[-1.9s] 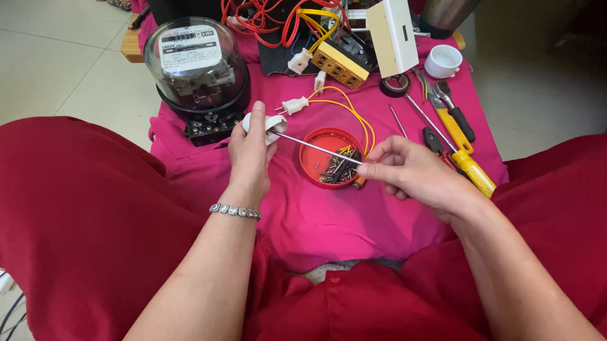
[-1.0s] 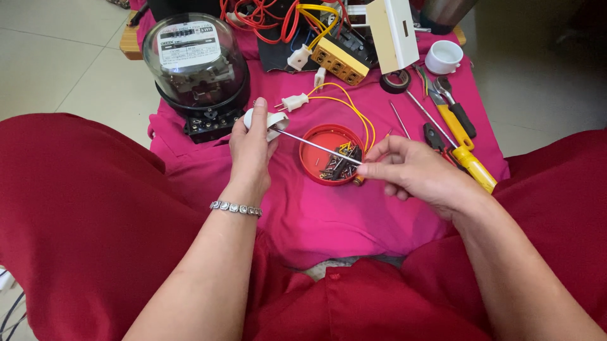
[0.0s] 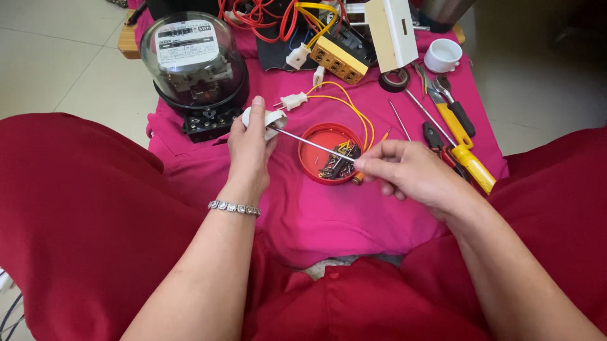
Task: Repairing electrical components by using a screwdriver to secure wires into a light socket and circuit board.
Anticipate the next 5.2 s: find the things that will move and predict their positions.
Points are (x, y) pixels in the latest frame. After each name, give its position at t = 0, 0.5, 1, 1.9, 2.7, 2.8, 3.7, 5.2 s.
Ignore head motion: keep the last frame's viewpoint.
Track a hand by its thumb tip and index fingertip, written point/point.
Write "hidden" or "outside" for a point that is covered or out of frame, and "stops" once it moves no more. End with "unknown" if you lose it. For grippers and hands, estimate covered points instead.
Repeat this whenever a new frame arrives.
white plastic light bulb socket: (267, 121) (271, 122) (271, 121) (269, 117) (276, 120) (275, 122) (285, 123) (273, 86)
long screwdriver with red handle: (352, 160) (352, 162) (351, 162) (349, 167) (353, 165) (353, 161) (380, 140) (392, 105)
left hand: (262, 93)/(257, 108) (265, 94)/(258, 109) (267, 94)/(258, 109) (265, 95)/(261, 101) (257, 96)/(267, 107) (253, 98)/(267, 110) (271, 101)/(278, 121) (248, 81)/(282, 100)
right hand: (361, 163)/(362, 166) (364, 157)/(360, 169) (360, 163)/(355, 166) (350, 176)/(340, 158) (354, 171)/(354, 161) (356, 166)/(355, 159) (383, 154)/(376, 139) (390, 110)/(391, 114)

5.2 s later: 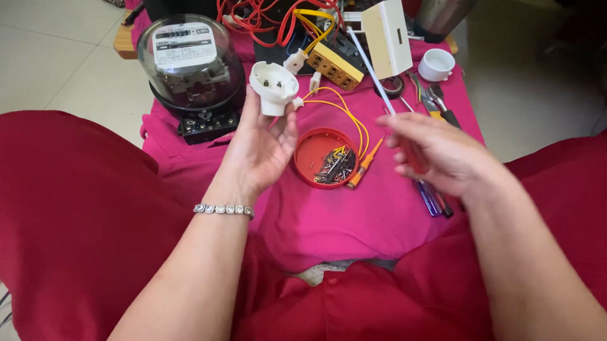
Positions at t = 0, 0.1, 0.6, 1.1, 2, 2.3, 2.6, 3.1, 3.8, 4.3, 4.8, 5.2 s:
white plastic light bulb socket: (273, 87) (272, 87) (281, 107) (263, 112) (270, 121) (270, 122) (271, 124) (278, 125) (285, 121) (285, 122) (282, 122) (283, 126)
long screwdriver with red handle: (390, 110) (373, 120) (355, 121) (366, 149) (349, 153) (350, 152) (352, 153) (360, 156) (367, 153) (363, 150) (365, 152) (362, 169)
left hand: (248, 81)/(281, 101) (249, 82)/(282, 99) (267, 96)/(277, 106) (238, 97)/(257, 110) (250, 103)/(266, 110) (250, 103)/(268, 114) (251, 104)/(269, 115) (264, 97)/(267, 118) (270, 98)/(274, 115) (270, 98)/(274, 115) (275, 99)/(274, 112) (276, 105)/(276, 117)
right hand: (388, 114)/(388, 118) (369, 127)/(368, 130) (350, 128)/(352, 139) (369, 167)/(364, 152) (354, 166)/(344, 151) (355, 164)/(346, 151) (356, 166)/(347, 151) (364, 168)/(352, 150) (374, 163)/(362, 152) (367, 159)/(354, 150) (363, 165)/(353, 151) (360, 182)/(347, 166)

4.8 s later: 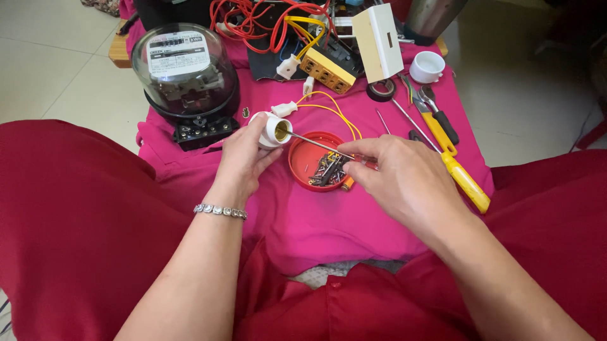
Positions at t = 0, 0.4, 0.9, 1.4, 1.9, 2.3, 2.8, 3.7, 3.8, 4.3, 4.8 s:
white plastic light bulb socket: (273, 131) (274, 134) (277, 135) (283, 133) (289, 135) (290, 134) (293, 132) (293, 131) (294, 131) (296, 133) (286, 127)
long screwdriver with red handle: (353, 158) (351, 174) (358, 168) (365, 175) (362, 177) (359, 174) (357, 173) (353, 173) (354, 173) (357, 174) (362, 176)
left hand: (265, 108)/(265, 121) (266, 114)/(267, 126) (270, 117)/(271, 128) (278, 117)/(276, 126) (288, 122)/(283, 127) (288, 122)/(284, 127) (297, 124)/(290, 127) (299, 125)/(292, 125) (298, 125)/(292, 124) (307, 134)/(298, 127) (295, 125)/(285, 122)
right hand: (351, 170)/(342, 157) (350, 187)/(337, 171) (358, 181)/(347, 165) (371, 171)/(363, 185) (367, 179)/(364, 190) (361, 172)/(358, 186) (358, 170)/(359, 185) (352, 172)/(348, 175) (353, 170)/(347, 174) (356, 177)/(354, 174) (362, 183)/(359, 177)

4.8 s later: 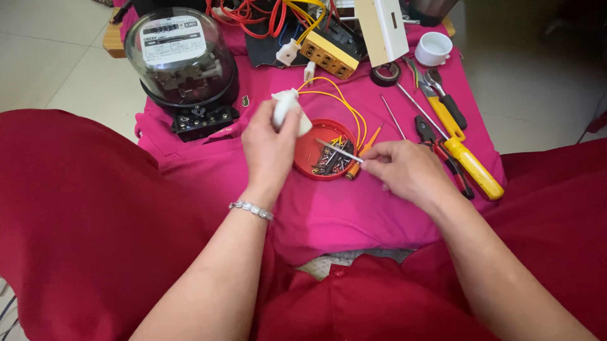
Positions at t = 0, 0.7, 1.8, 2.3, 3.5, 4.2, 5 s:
white plastic light bulb socket: (289, 114) (313, 119) (307, 125) (266, 90) (262, 102) stops
long screwdriver with red handle: (368, 164) (372, 159) (368, 147) (378, 147) (339, 152) stops
left hand: (299, 112)/(289, 108) (322, 133)/(315, 121) (292, 100)/(300, 118) (245, 73)/(259, 84) (239, 94)/(256, 103) stops
right hand: (368, 170)/(365, 164) (372, 164)/(369, 159) (374, 153)/(371, 151) (372, 155)/(365, 148) (337, 169)/(324, 147) (339, 162)/(329, 145) (339, 161)/(331, 142)

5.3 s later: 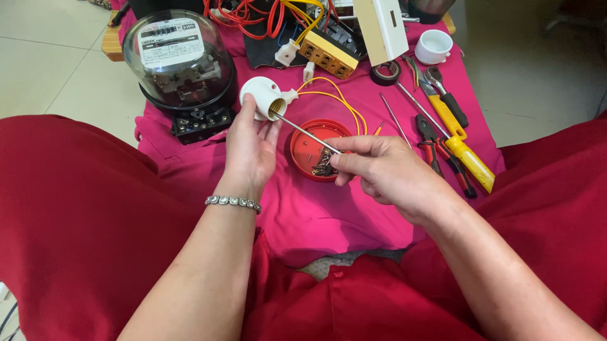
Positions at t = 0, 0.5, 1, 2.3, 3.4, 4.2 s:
white plastic light bulb socket: (264, 99) (264, 97) (269, 101) (290, 106) (294, 112) (297, 111)
long screwdriver with red handle: (338, 152) (338, 154) (348, 155) (353, 159) (353, 163) (353, 158)
left hand: (244, 87)/(255, 97) (252, 84)/(257, 94) (260, 91)/(264, 98) (288, 98)/(285, 102) (291, 103)/(289, 107) (300, 106)/(293, 106)
right hand: (339, 160)/(330, 144) (339, 163)/(329, 145) (345, 171)/(332, 144) (353, 153)/(349, 166) (345, 160)/(346, 161) (348, 158)/(345, 158)

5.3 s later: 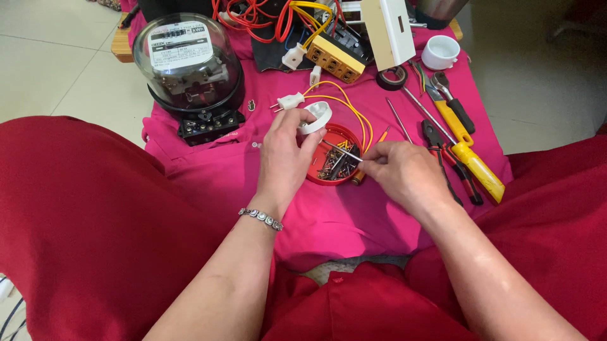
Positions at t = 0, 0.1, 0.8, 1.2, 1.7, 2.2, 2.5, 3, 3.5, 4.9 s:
white plastic light bulb socket: (316, 117) (317, 120) (301, 114) (278, 109) (285, 103) (304, 110) (305, 112) (305, 112) (307, 118) (308, 116)
long screwdriver with red handle: (366, 162) (370, 162) (370, 164) (356, 163) (355, 158) (358, 165) (359, 167) (357, 166) (361, 173) (361, 174)
left hand: (323, 133)/(313, 121) (326, 137)/(316, 124) (307, 116)/(296, 110) (255, 97)/(270, 107) (265, 93)/(279, 99) (289, 101)/(296, 107) (292, 102)/(299, 108) (289, 103)/(298, 110) (291, 105)/(299, 117) (301, 108)/(300, 115)
right hand: (366, 169)/(364, 166) (370, 168)/(369, 164) (367, 169)/(367, 169) (349, 153)/(344, 155) (349, 151)/(344, 152) (350, 153)/(344, 159) (350, 153)/(345, 160) (349, 153)/(344, 160) (348, 154)/(344, 166) (345, 155)/(340, 159)

